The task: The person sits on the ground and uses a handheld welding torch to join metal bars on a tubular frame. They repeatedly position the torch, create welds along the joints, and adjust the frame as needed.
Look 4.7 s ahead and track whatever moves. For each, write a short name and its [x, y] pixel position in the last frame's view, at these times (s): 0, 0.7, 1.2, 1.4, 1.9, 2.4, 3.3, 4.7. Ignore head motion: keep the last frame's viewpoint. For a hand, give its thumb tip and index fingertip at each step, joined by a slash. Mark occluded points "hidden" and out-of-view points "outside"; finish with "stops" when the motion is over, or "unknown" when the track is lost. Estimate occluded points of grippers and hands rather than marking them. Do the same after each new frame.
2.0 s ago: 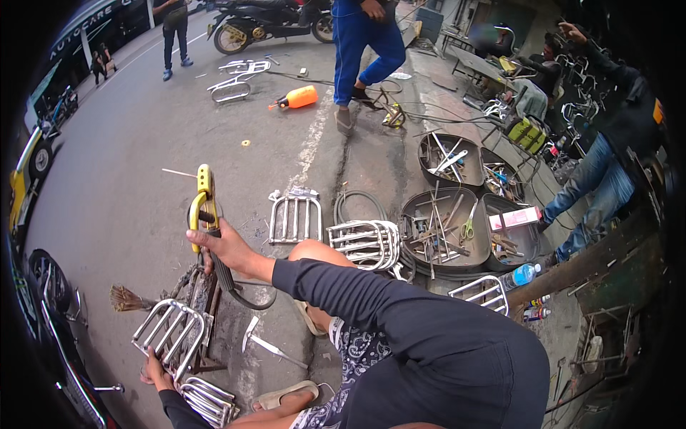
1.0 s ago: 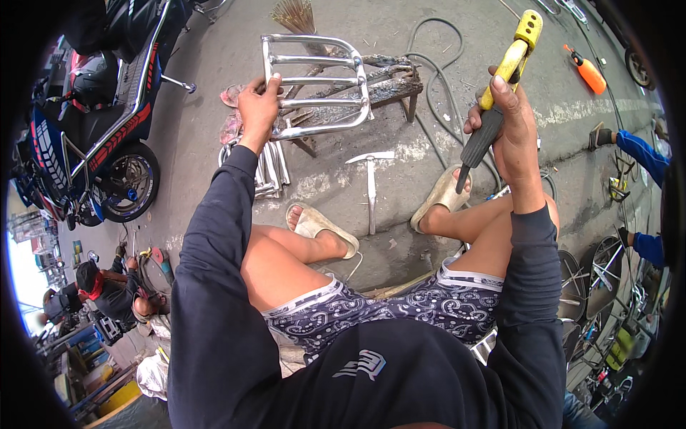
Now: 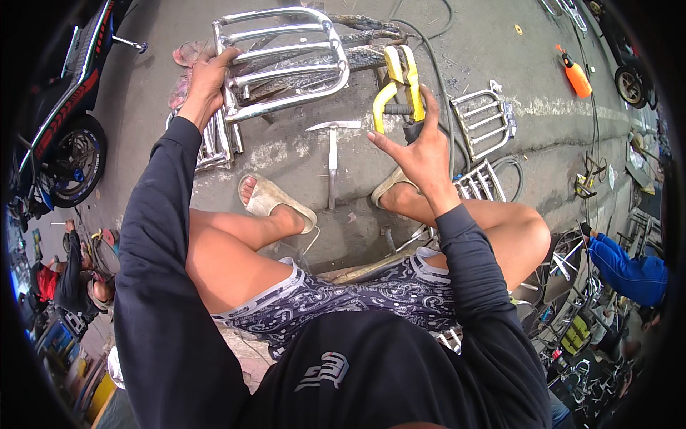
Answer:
chrome tubular rack frame: [281, 60] [281, 65] [291, 57] [291, 59] [269, 32] [304, 42] [295, 50] [281, 70]
yellow welding electrode holder: [403, 102] [400, 109] [402, 106] [404, 104] [408, 99] [403, 101] [394, 103] [359, 123]
left hand: [239, 49]/[234, 48] [232, 51]/[215, 39] [241, 47]/[226, 29] [241, 45]/[239, 41] [235, 12]/[221, 2] [279, 40]/[244, 32] [265, 61]/[242, 57] [281, 72]/[266, 56]
right hand: [373, 139]/[423, 90] [373, 148]/[421, 98] [375, 145]/[423, 98] [378, 141]/[426, 97] [377, 135]/[431, 92] [373, 138]/[425, 94] [368, 139]/[414, 92] [333, 169]/[380, 112]

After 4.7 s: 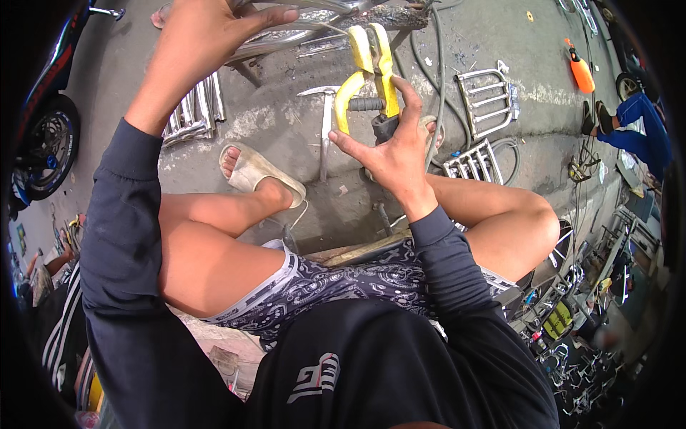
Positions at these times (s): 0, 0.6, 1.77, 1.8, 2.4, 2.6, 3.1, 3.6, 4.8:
chrome tubular rack frame: [281, 19] [286, 9] [284, 11] [284, 11] [276, 11] [275, 11] [268, 10] stops
yellow welding electrode holder: [370, 88] [367, 80] [366, 77] [366, 77] [363, 77] [362, 78] [362, 74] stops
left hand: [281, 21]/[262, 3] [270, 31]/outside [246, 17]/outside [246, 17]/outside [244, 14]/outside [242, 15]/outside [226, 5]/outside [224, 6]/outside outside
right hand: [335, 140]/[395, 78] [333, 131]/[395, 72] [330, 129]/[392, 70] [329, 130]/[392, 71] [330, 128]/[389, 70] [330, 127]/[388, 70] [327, 127]/[390, 68] [326, 126]/[384, 68] [324, 124]/[383, 68]

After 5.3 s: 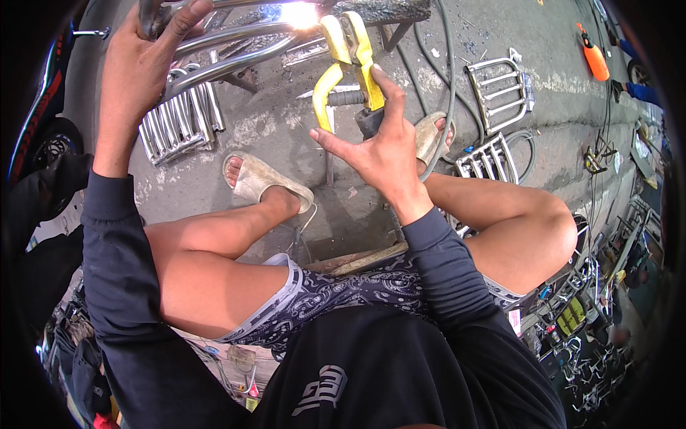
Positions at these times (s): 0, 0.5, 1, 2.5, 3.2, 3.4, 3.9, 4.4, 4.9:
chrome tubular rack frame: [240, 24] [239, 26] [239, 26] [231, 27] [230, 26] [229, 29] stops
left hand: [187, 14]/[184, 1] [186, 13]/[183, 1] [185, 15]/[179, 3] [177, 10]/[164, 10] [178, 5]/[169, 9] [180, 3]/[170, 6] [180, 2]/[171, 5] [178, 7]/[165, 16] outside/[167, 2]

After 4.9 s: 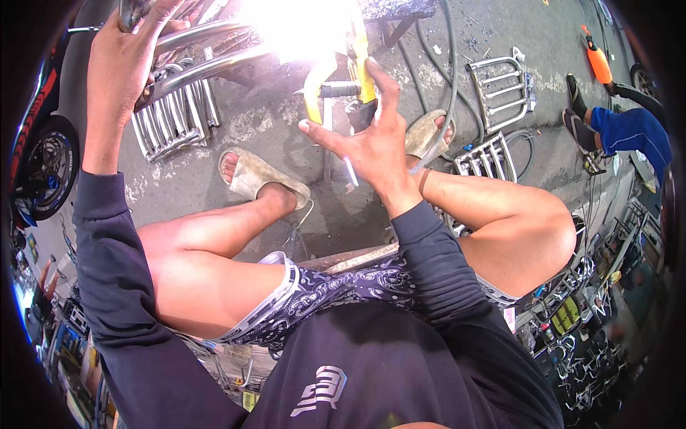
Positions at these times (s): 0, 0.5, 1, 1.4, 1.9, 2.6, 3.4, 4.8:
chrome tubular rack frame: [219, 26] [222, 24] [222, 25] [221, 23] [221, 24] [224, 22] outside outside
yellow welding electrode holder: [342, 72] [342, 71] [340, 72] [345, 69] [342, 71] [378, 60] [379, 108] [359, 74]
left hand: outside [171, 2]/[161, 4] outside/[158, 3] outside/[158, 2] outside outside [239, 8]/outside [243, 27]/[199, 25]
right hand: [305, 134]/[369, 65] [306, 130]/[369, 63] [305, 128]/[367, 61] [307, 126]/[373, 61] [305, 128]/[367, 62] [328, 108]/[406, 57] [332, 163]/[408, 101] [312, 129]/[388, 82]

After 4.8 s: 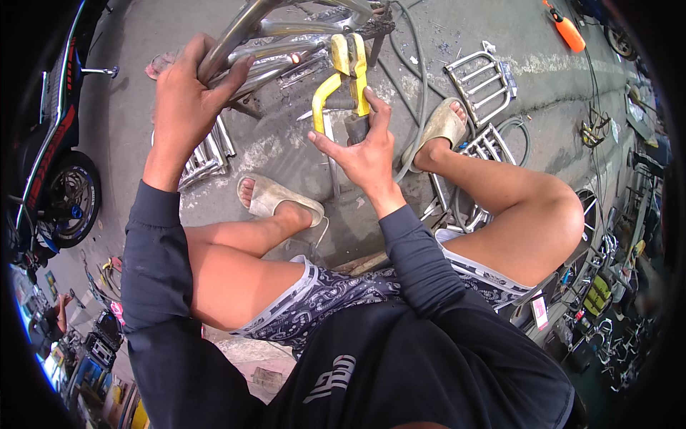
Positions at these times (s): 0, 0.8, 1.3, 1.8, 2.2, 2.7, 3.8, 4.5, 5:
chrome tubular rack frame: [281, 32] [271, 49] [272, 49] [268, 49] [267, 45] [263, 46] [264, 45] [257, 46] [256, 46]
yellow welding electrode holder: [344, 88] [340, 88] [335, 88] [339, 85] [338, 85] [338, 85] [331, 82] [342, 80] [340, 79]
left hand: [250, 59]/[217, 61] [259, 65]/[228, 65] [262, 65]/[229, 64] [258, 64]/[226, 64] [251, 59]/[214, 66] [240, 59]/[207, 62] [244, 58]/[208, 62] [238, 58]/[208, 54] [236, 55]/[206, 48]
right hand: [314, 138]/[368, 90] [311, 134]/[365, 88] [307, 136]/[357, 91] [308, 133]/[362, 87] [306, 134]/[359, 89] [307, 134]/[357, 88] [309, 132]/[356, 85] [312, 129]/[362, 80] [310, 127]/[361, 78]

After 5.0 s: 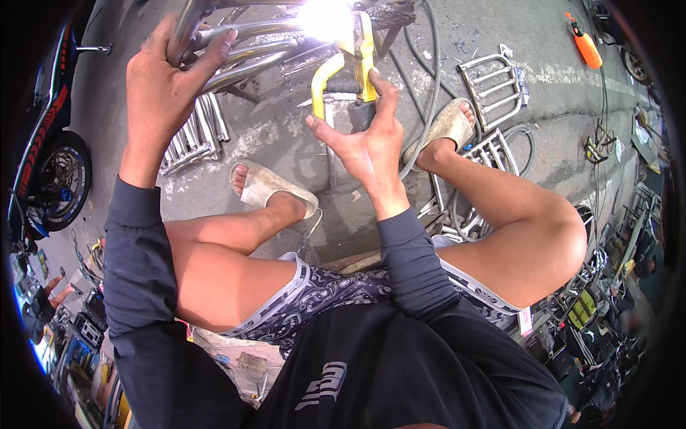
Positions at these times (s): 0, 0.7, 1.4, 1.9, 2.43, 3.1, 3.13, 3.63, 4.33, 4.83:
chrome tubular rack frame: [257, 28] [259, 27] [257, 27] [246, 21] stops
yellow welding electrode holder: [349, 71] [349, 73] [346, 72] [345, 66] [343, 65] stops
left hand: [232, 38]/[199, 29] [232, 39]/[199, 28] [227, 40]/[199, 24] [217, 30]/[189, 32] [215, 29]/[187, 31] [217, 27]/[190, 33] [217, 27]/[190, 33] [215, 24]/[189, 34] [205, 30]/[187, 33] [207, 29]/[187, 33]
right hand: [311, 122]/[373, 72] [311, 124]/[371, 76] [309, 124]/[367, 76] [305, 121]/[364, 75] [305, 117]/[363, 71] [302, 112]/[369, 64] [302, 112]/[367, 64] stops

